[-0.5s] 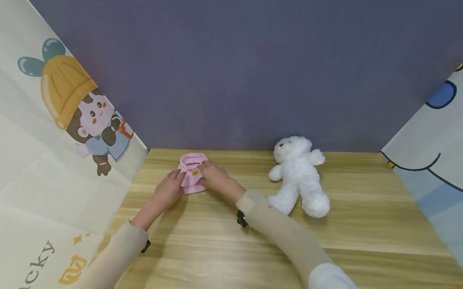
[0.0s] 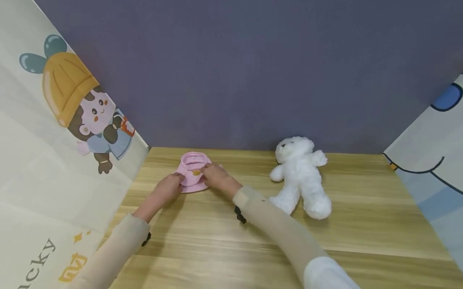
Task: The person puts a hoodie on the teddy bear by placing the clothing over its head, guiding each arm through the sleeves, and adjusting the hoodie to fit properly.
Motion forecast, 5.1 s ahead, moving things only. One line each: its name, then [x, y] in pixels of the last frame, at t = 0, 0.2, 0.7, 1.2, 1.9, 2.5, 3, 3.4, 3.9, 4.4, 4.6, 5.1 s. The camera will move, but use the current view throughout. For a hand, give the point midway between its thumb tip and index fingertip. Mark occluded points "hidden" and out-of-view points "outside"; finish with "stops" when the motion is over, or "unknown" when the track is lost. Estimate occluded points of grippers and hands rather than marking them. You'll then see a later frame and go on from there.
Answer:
small pink hoodie: [194, 173] [194, 172] [195, 171] [195, 171] [226, 160] [280, 146] [294, 160] [296, 161] [279, 167] [256, 175] [252, 176] [251, 175]
white teddy bear: [300, 175] [300, 175] [300, 175] [300, 175] [300, 175] [300, 175] [300, 175] [306, 181] [284, 191] [258, 200] stops
left hand: [183, 184] [183, 183] [185, 182] [182, 179] [214, 169] [270, 156] [282, 170] [285, 170] [266, 177] [242, 184] [239, 186] unknown
right hand: [204, 178] [205, 176] [206, 177] [206, 173] [233, 144] [295, 135] [312, 165] [313, 168] [295, 176] [272, 184] [268, 185] [267, 185]

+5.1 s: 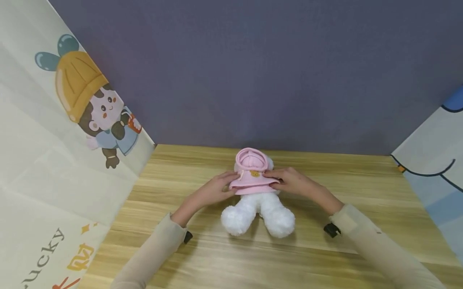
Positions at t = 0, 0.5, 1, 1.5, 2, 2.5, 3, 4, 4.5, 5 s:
small pink hoodie: [253, 173] [256, 173] [254, 170] [254, 141] [245, 151] [247, 151] [248, 155] [250, 154] [249, 154] [254, 155]
right hand: [269, 182] [271, 185] [274, 177] [274, 130] [263, 154] [260, 153] [261, 169] [262, 168] [261, 168] [265, 171]

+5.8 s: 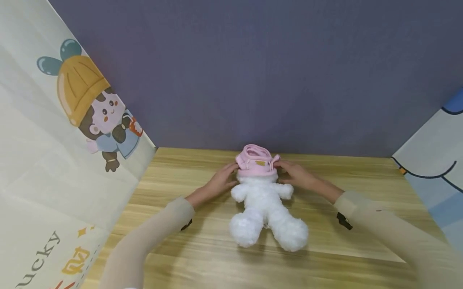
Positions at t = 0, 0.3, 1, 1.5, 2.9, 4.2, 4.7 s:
small pink hoodie: [257, 162] [257, 163] [262, 164] [260, 163] [267, 161] [259, 162] [258, 164]
left hand: [242, 174] [244, 176] [248, 174] [239, 176] [253, 167] [246, 170] [242, 176]

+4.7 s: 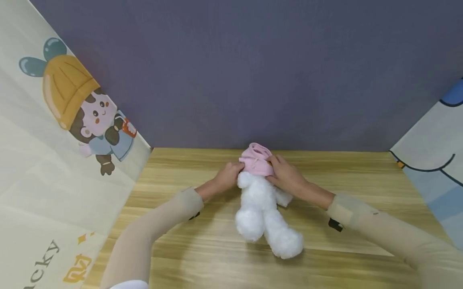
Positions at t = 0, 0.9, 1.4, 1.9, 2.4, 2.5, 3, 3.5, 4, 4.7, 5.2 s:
small pink hoodie: [257, 161] [258, 160] [256, 160] [255, 164] [252, 165] [253, 165] [254, 167] [251, 167] [246, 166] [255, 166] [260, 164]
left hand: [241, 173] [253, 172] [253, 179] [255, 184] [249, 185] [246, 187] [236, 185] [233, 188] [235, 188] [239, 183] [246, 185]
right hand: [270, 170] [263, 178] [260, 170] [264, 186] [266, 178] [265, 180] [278, 182] [278, 176] [268, 170] [279, 179] [277, 187]

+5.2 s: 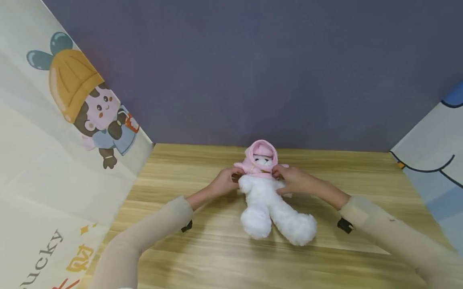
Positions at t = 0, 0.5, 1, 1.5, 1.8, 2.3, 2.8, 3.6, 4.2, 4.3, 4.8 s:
small pink hoodie: [260, 161] [258, 160] [255, 162] [253, 168] [254, 164] [258, 168] [260, 167] stops
white teddy bear: [264, 193] [262, 192] [259, 194] [255, 197] [258, 196] [261, 198] [262, 197] [265, 196] [266, 197] [264, 195] [268, 197]
left hand: [246, 182] [240, 179] [245, 184] [244, 192] [246, 188] [250, 192] [246, 185] [248, 188] [245, 185] stops
right hand: [276, 184] [275, 184] [270, 183] [266, 187] [269, 188] [271, 189] [277, 188] [275, 185] [281, 189] stops

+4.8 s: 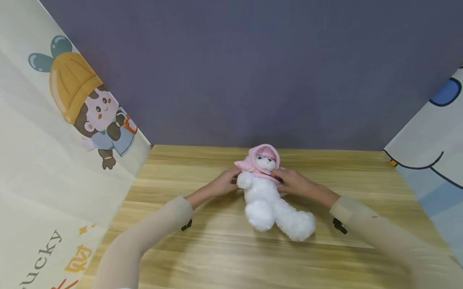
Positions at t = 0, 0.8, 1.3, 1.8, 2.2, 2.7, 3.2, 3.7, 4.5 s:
small pink hoodie: [260, 164] [259, 163] [252, 165] [254, 166] [256, 163] [259, 161] [260, 151] [257, 148] [260, 141]
white teddy bear: [265, 193] [261, 193] [256, 195] [258, 195] [260, 194] [262, 193] [262, 187] [260, 189] [259, 178]
left hand: [246, 181] [238, 175] [240, 186] [239, 185] [240, 178] [245, 178] [245, 165] [245, 157] [243, 149]
right hand: [278, 186] [278, 186] [269, 184] [270, 184] [273, 185] [271, 181] [267, 170] [260, 165] [267, 160]

